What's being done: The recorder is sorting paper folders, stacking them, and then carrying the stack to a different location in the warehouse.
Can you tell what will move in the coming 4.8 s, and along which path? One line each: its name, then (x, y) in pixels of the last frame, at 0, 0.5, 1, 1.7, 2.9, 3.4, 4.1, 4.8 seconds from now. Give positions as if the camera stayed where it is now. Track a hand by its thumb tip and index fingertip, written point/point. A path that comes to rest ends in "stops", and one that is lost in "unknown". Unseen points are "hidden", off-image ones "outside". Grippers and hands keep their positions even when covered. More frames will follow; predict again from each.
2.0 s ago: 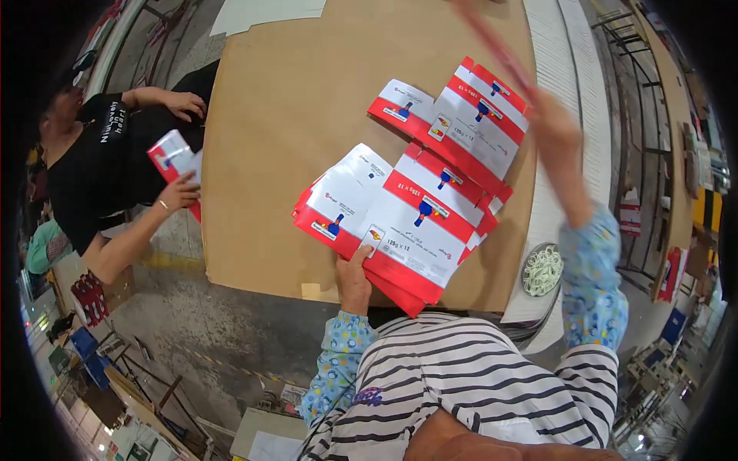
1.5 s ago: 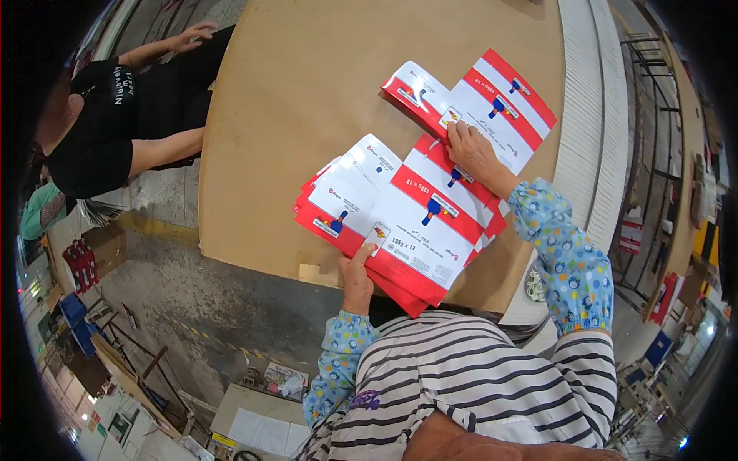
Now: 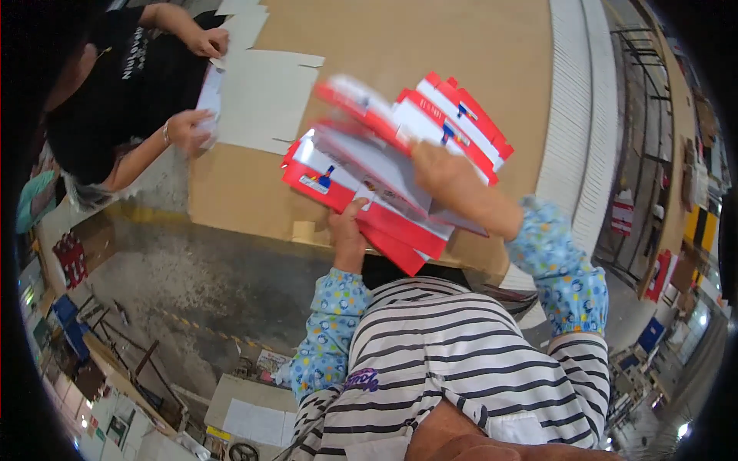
stack of red and white paper folders: (381, 202) (399, 165) (405, 148) (387, 174) (449, 223) (457, 213) (454, 174) (446, 200)
red and white paper folder: (392, 144) (397, 161) hidden hidden hidden hidden hidden hidden
left hand: (361, 199)/(346, 185) (360, 183)/(351, 170) (363, 192)/(347, 161) (346, 172)/(349, 151) (420, 226)/(399, 179) (418, 206)/(394, 163) (390, 146)/(412, 137) (417, 210)/(406, 176)
right hand: (426, 164)/(418, 143) (372, 224)/(372, 191) (467, 128)/(473, 70) (673, 145)/(680, 119) (480, 203)/(457, 177) (469, 184)/(451, 170) (574, 154)/(518, 141) (509, 234)/(499, 215)

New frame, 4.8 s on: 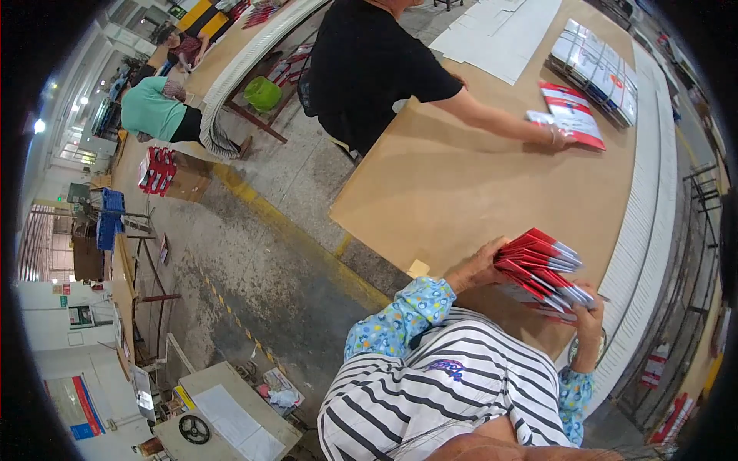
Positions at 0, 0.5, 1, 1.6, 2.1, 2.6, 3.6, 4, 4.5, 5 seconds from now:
stack of red and white paper folders: (540, 272) (533, 241) (512, 260) (538, 277) (539, 262) (545, 274) (544, 280) (548, 268) (538, 264) (550, 267)
left hand: (515, 277)/(516, 249) (492, 225)/(505, 222) (496, 253)/(501, 233) (512, 293)/(512, 237) (515, 287)/(516, 231) (521, 294)/(526, 242) (527, 287)/(526, 234) (528, 273)/(526, 241) stops
right hand: (576, 304)/(572, 291) (651, 277)/(651, 253) (690, 253)/(698, 240) (566, 263)/(558, 252) (541, 305)/(575, 260) (539, 286)/(568, 249) (537, 298)/(552, 266) (564, 289)/(581, 257) unknown

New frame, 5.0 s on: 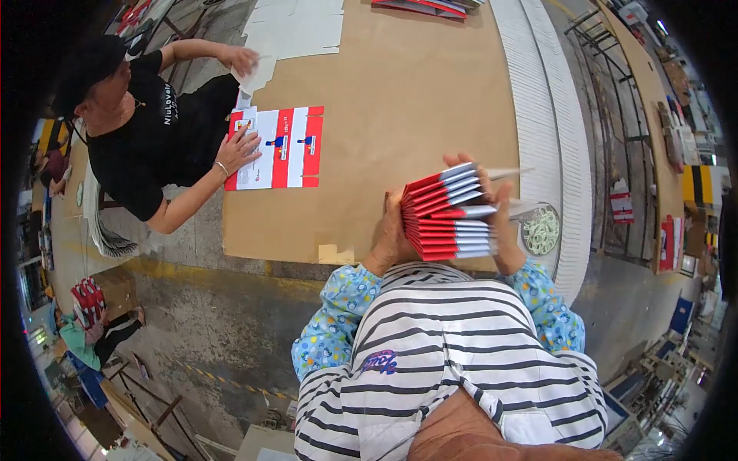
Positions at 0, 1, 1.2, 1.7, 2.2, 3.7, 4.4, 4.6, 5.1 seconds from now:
stack of red and white paper folders: (450, 213) (444, 211) (446, 210) (444, 207) (424, 218) (457, 223) (456, 231) (457, 219) (442, 208)
left hand: (430, 230)/(409, 194) (415, 214)/(407, 192) (423, 219)/(410, 193) (406, 202)/(410, 192) (402, 222)/(390, 203) (436, 239)/(423, 217) (441, 244)/(424, 223) (441, 235)/(427, 213) (414, 205)/(415, 190)
right hand: (519, 182)/(465, 153) (445, 231)/(475, 178) (436, 233)/(464, 186) (482, 227)/(484, 200) (630, 167)/(626, 153) (493, 194)/(483, 183) (510, 222)/(492, 206) (495, 235)/(498, 211) (453, 221)/(460, 185)

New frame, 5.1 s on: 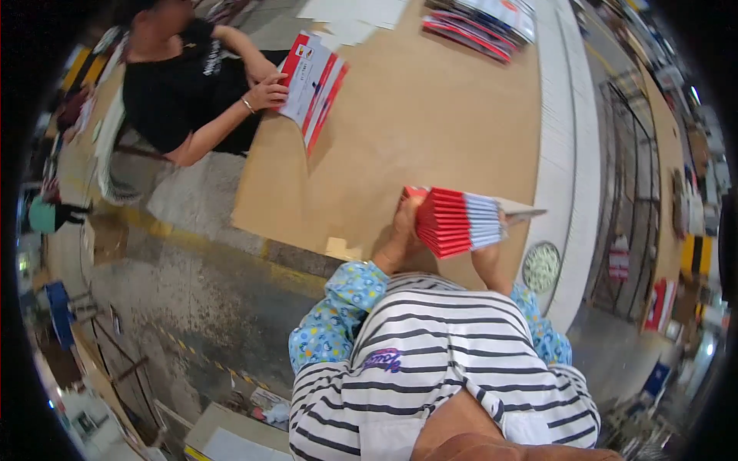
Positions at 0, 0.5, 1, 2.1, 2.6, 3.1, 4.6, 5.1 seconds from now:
stack of red and white paper folders: (459, 221) (460, 215) (464, 215) (465, 217) (461, 217) (459, 220) (468, 218) (424, 193)
small bunch of red and white paper folders: hidden hidden hidden hidden hidden hidden (525, 169) (611, 148)
left hand: (432, 213)/(435, 200) (433, 215)/(428, 197) (438, 216)/(431, 196) (437, 215)/(431, 197) (436, 218)/(429, 198) (439, 220)/(431, 201) (430, 210)/(433, 199) (376, 195)/(351, 167)
right hand: (469, 235)/(480, 203) (485, 257)/(499, 236) (479, 260)/(481, 245) (480, 249)/(483, 224) (477, 241)/(481, 229) (474, 235)/(479, 213) (588, 187)/(581, 179) (558, 139)/(557, 138)

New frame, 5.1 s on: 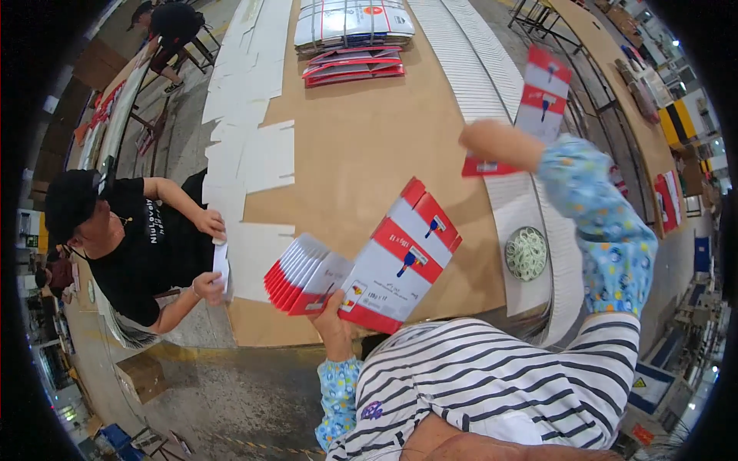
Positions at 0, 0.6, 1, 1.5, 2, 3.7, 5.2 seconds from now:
stack of red and white paper folders: (381, 265) (383, 268) (407, 265) (407, 264) (407, 268) (422, 274) (414, 274)
small bunch of red and white paper folders: (536, 115) (494, 169) stops
left hand: (342, 288)/(313, 273) (335, 305)/(319, 295) (366, 291)/(367, 279) (375, 287)/(370, 287) (384, 310)/(378, 307) (372, 298)/(356, 282) (364, 294)/(347, 278)
right hand: (479, 146)/(477, 144) (451, 189)/(446, 185) (412, 315)/(403, 291) (413, 312)/(400, 294) unknown

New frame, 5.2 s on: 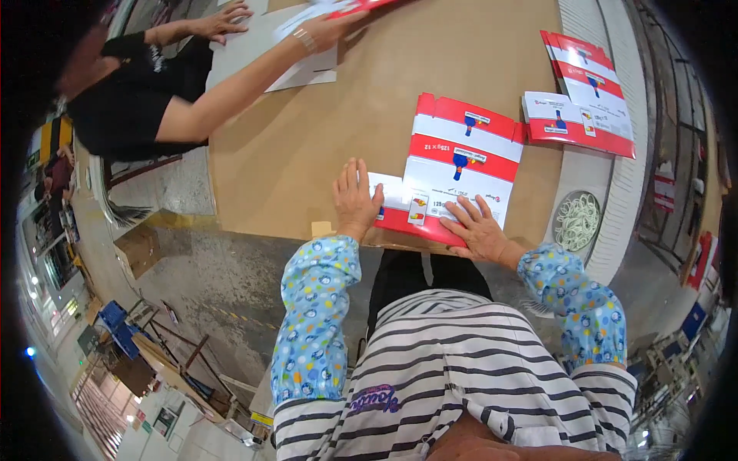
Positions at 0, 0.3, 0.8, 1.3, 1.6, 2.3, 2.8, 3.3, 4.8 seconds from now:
stack of red and white paper folders: (450, 179) (454, 176) (470, 186) (467, 175) (468, 176) (467, 167) (455, 162) (452, 161) (435, 161)
left hand: (378, 186)/(361, 162) (384, 184)/(365, 161) (402, 201)/(385, 177) (399, 186)/(382, 163) (398, 185)/(380, 158) (395, 196)/(371, 189) (381, 196)/(350, 182) (376, 199)/(344, 185) (420, 194)/(375, 153)
right hand: (451, 250)/(444, 220) (410, 239)/(400, 203) (419, 255)/(411, 213) (444, 250)/(433, 211) (448, 246)/(434, 215) (448, 233)/(436, 200) (436, 230)/(426, 195) (464, 235)/(453, 208) (420, 186)/(420, 129)

